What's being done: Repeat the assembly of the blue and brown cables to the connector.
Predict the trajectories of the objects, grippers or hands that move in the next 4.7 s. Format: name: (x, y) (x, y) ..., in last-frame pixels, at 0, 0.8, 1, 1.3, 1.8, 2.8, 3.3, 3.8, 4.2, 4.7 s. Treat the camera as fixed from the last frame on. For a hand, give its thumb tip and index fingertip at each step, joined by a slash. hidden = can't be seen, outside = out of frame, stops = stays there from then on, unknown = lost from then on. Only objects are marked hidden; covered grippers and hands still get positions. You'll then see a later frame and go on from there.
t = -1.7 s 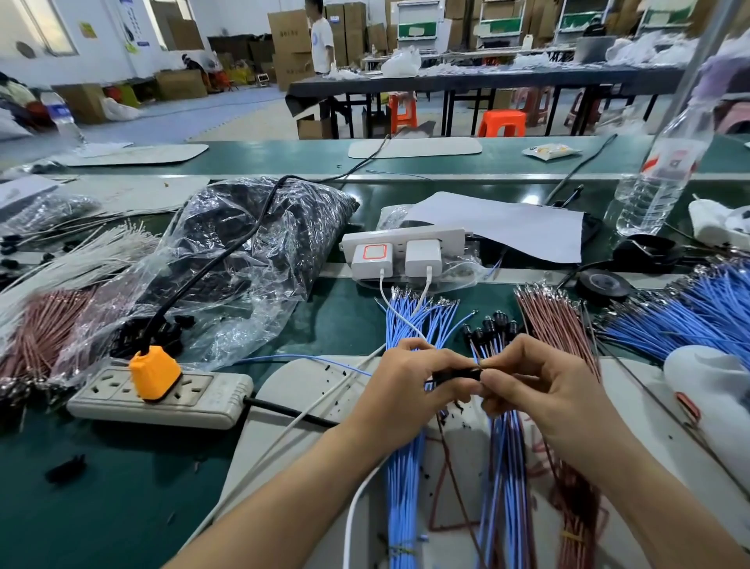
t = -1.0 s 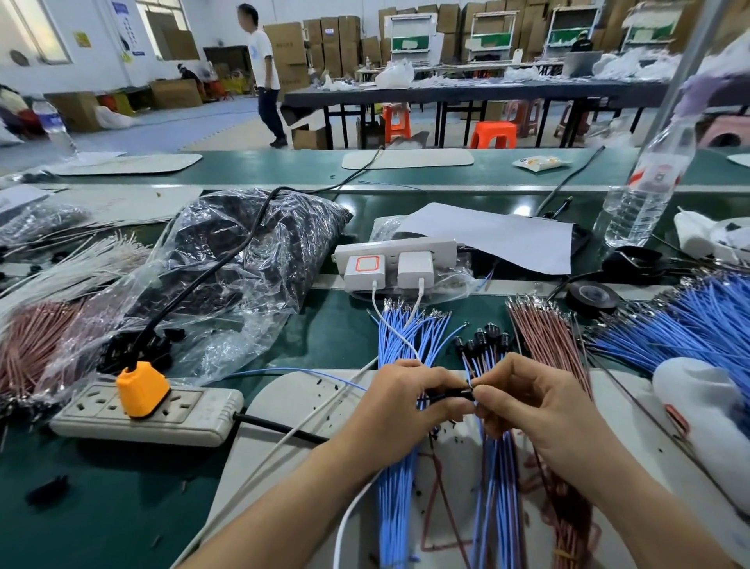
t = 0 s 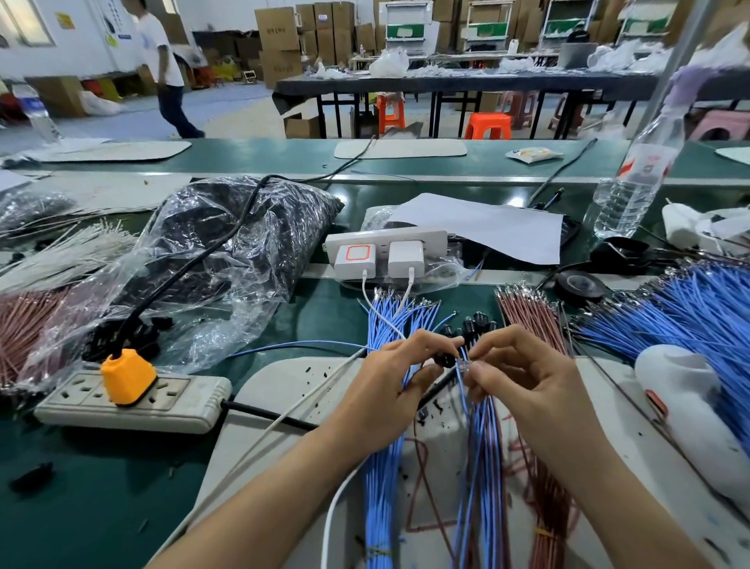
small black connector: (444, 359) (458, 375) (463, 386) (460, 385) (457, 371) (585, 335) (498, 328) (532, 330) hidden hidden
blue cable: (307, 344) (301, 358) (300, 361) (302, 360) (299, 369) (565, 471) (515, 481) (475, 445) hidden hidden
brown cable: (429, 490) (433, 496) (436, 495) (435, 498) (430, 513) (483, 456) (506, 432) hidden hidden hidden
left hand: (434, 363)/(453, 348) (459, 380)/(462, 360) (461, 389)/(466, 375) (457, 391)/(455, 381) (469, 380)/(451, 376) outside (424, 388)/(418, 359) (486, 387)/(489, 340) (484, 425)/(506, 407) (502, 435)/(510, 413)
right hand: (465, 368)/(472, 364) (471, 374)/(475, 379) (477, 380)/(476, 387) (474, 387)/(475, 395) (468, 370)/(456, 362) (592, 311)/(606, 322) (489, 350)/(495, 295) (516, 338)/(534, 306) (481, 355)/(461, 315) (468, 371)/(453, 360)

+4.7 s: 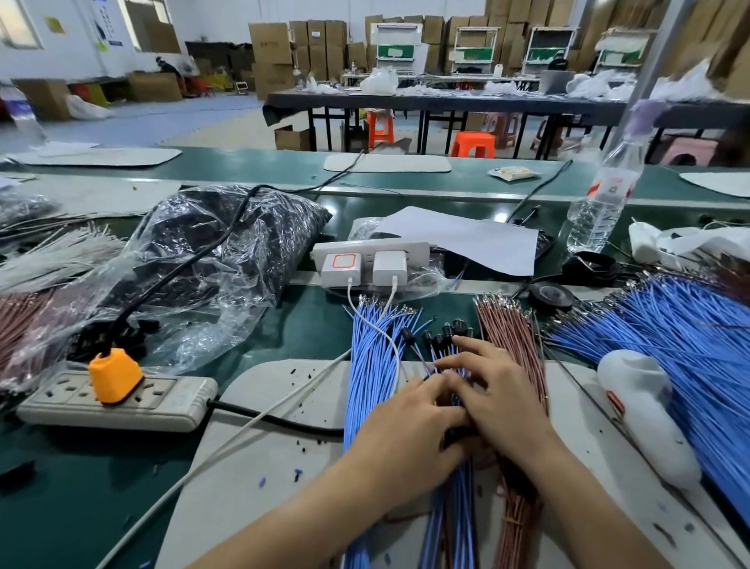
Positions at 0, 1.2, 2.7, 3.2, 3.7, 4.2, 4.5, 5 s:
small black connector: hidden hidden hidden (371, 374) (370, 352) (388, 357) (395, 357) (398, 361)
blue cable: hidden hidden (519, 317) (526, 319) (535, 311) (531, 312) (528, 313) (526, 319)
left hand: (475, 431)/(483, 412) (210, 326)/(216, 317) (413, 360)/(406, 374) (404, 360)/(406, 376) (372, 360)/(377, 344) (396, 355)/(403, 332) (400, 362)/(401, 351) (409, 365)/(408, 350)
right hand: (445, 372)/(432, 362) (394, 379)/(392, 386) (477, 316)/(469, 297) (445, 326)/(430, 320) (471, 316)/(441, 324) (469, 319)/(441, 329) stops

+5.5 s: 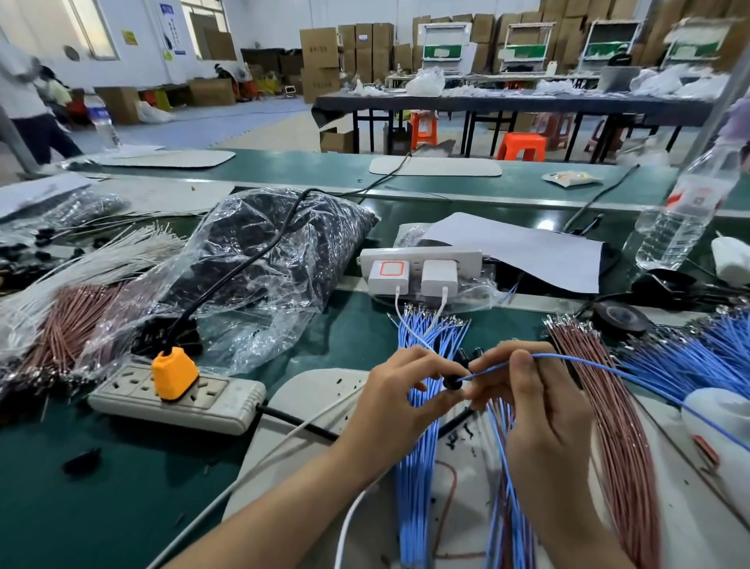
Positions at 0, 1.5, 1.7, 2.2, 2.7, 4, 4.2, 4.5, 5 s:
small black connector: (452, 381) (473, 378) (472, 377) (490, 356) (585, 334) (460, 376) (459, 377) (459, 378) (457, 370)
blue cable: (604, 367) (595, 379) (591, 378) (557, 368) (433, 349) (360, 326) (361, 326) (363, 324) (366, 317)
left hand: (466, 387)/(466, 369) (451, 379)/(452, 370) (451, 377)/(452, 370) (432, 354)/(428, 350) (342, 301)/(320, 262) (450, 374)/(451, 364) (450, 376)/(451, 370) (449, 379)/(448, 371) (460, 376)/(465, 350)
right hand: (520, 350)/(486, 364) (482, 364)/(463, 385) (483, 359)/(464, 384) (504, 350)/(493, 352) (569, 327)/(571, 323) (446, 383)/(450, 369) (446, 385)/(450, 369) (449, 388)/(451, 371) (523, 348)/(546, 359)

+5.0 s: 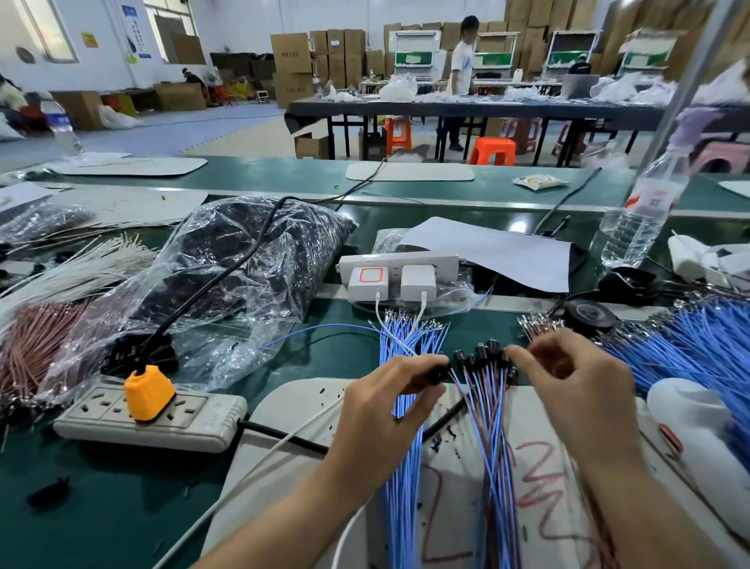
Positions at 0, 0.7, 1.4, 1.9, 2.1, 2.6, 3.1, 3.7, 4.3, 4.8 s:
small black connector: (437, 374) (440, 384) (432, 371) (382, 334) (383, 335) (431, 370) (433, 378) (435, 381) (442, 394) (445, 396)
blue cable: (346, 326) (347, 327) (350, 325) (323, 322) (321, 322) (348, 321) (349, 319) (345, 317) (348, 320) (348, 326)
brown cable: hidden hidden (537, 485) (446, 384) (474, 371) (575, 334) (605, 341) stops
left hand: (441, 381)/(444, 355) (446, 389)/(449, 363) (438, 375)/(445, 367) (384, 343)/(397, 338) (385, 343)/(401, 340) (436, 379)/(441, 366) (437, 385)/(448, 366) (438, 391)/(445, 375) (448, 401)/(456, 380) (449, 397)/(458, 378)
right hand: (500, 350)/(522, 359) (543, 389)/(550, 396) (450, 388)/(455, 392) (461, 431)/(444, 433) (473, 387)/(449, 379) (532, 340)/(489, 347) (574, 329)/(520, 326) (586, 333)/(529, 330) (563, 333)/(508, 335) (556, 331)/(513, 336)

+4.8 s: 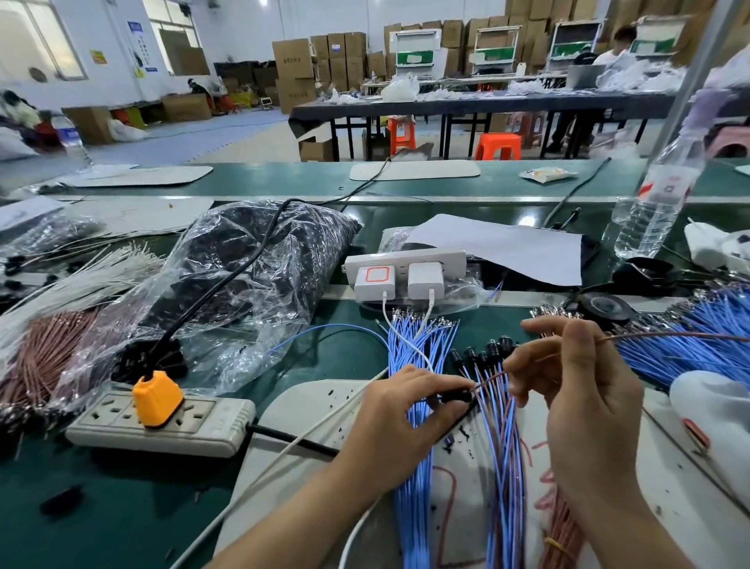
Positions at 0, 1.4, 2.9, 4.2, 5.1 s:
small black connector: (457, 395) (444, 386) hidden (452, 384) (452, 381)
blue cable: (355, 326) (352, 323) (335, 342) (358, 327) (354, 339)
brown cable: (621, 337) (586, 371) (426, 460) (441, 522) (440, 520)
left hand: (461, 396)/(469, 376) (452, 392)/(450, 373) (436, 368)/(442, 346) (458, 389)/(456, 369) (459, 390)/(463, 369)
right hand: (571, 325)/(526, 332) (476, 355)/(436, 355) (410, 533)/(417, 558) (442, 398)/(452, 394) (437, 397)/(461, 403)

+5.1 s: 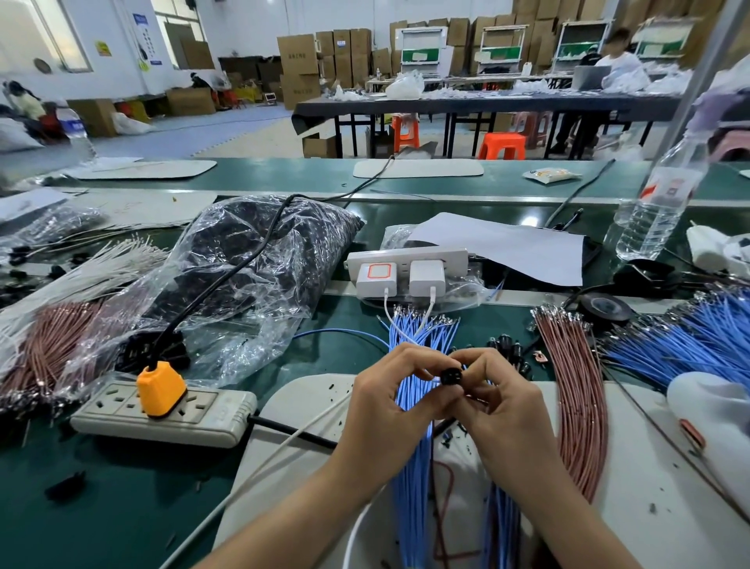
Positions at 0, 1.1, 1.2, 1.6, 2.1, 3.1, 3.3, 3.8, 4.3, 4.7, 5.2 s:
small black connector: (451, 375) (454, 380) (454, 381) (453, 377) (455, 377) (427, 357) (423, 355) (423, 354) (423, 355) (443, 371) (451, 377)
blue cable: (355, 332) (358, 331) (358, 332) (358, 330) (360, 329) (347, 324) (343, 321) (335, 315) (338, 317) (347, 325) (353, 323)
brown cable: (436, 510) (440, 515) (440, 518) (439, 514) (440, 512) (457, 481) (453, 471) (442, 451) (450, 460) (458, 474) (461, 481)
tiny clear bulb: hidden hidden hidden hidden hidden hidden hidden hidden (463, 292) (461, 371) (468, 363)
left hand: (458, 384)/(462, 363) (458, 379)/(462, 364) (456, 379)/(463, 366) (457, 381)/(454, 335) (457, 382)/(465, 353) (435, 360)/(438, 352) (435, 362)/(431, 350) (434, 360)/(429, 352) (433, 362)/(431, 351) (453, 379)/(457, 362) (453, 387)/(462, 366)
right hand: (436, 391)/(459, 397) (436, 391)/(456, 394) (437, 391)/(452, 390) (439, 385)/(449, 389) (447, 386)/(451, 381) (493, 341)/(480, 320) (472, 287)/(457, 289) (441, 296)/(441, 292) (469, 291)/(468, 292) (459, 378)/(443, 357) (464, 374)/(477, 355)

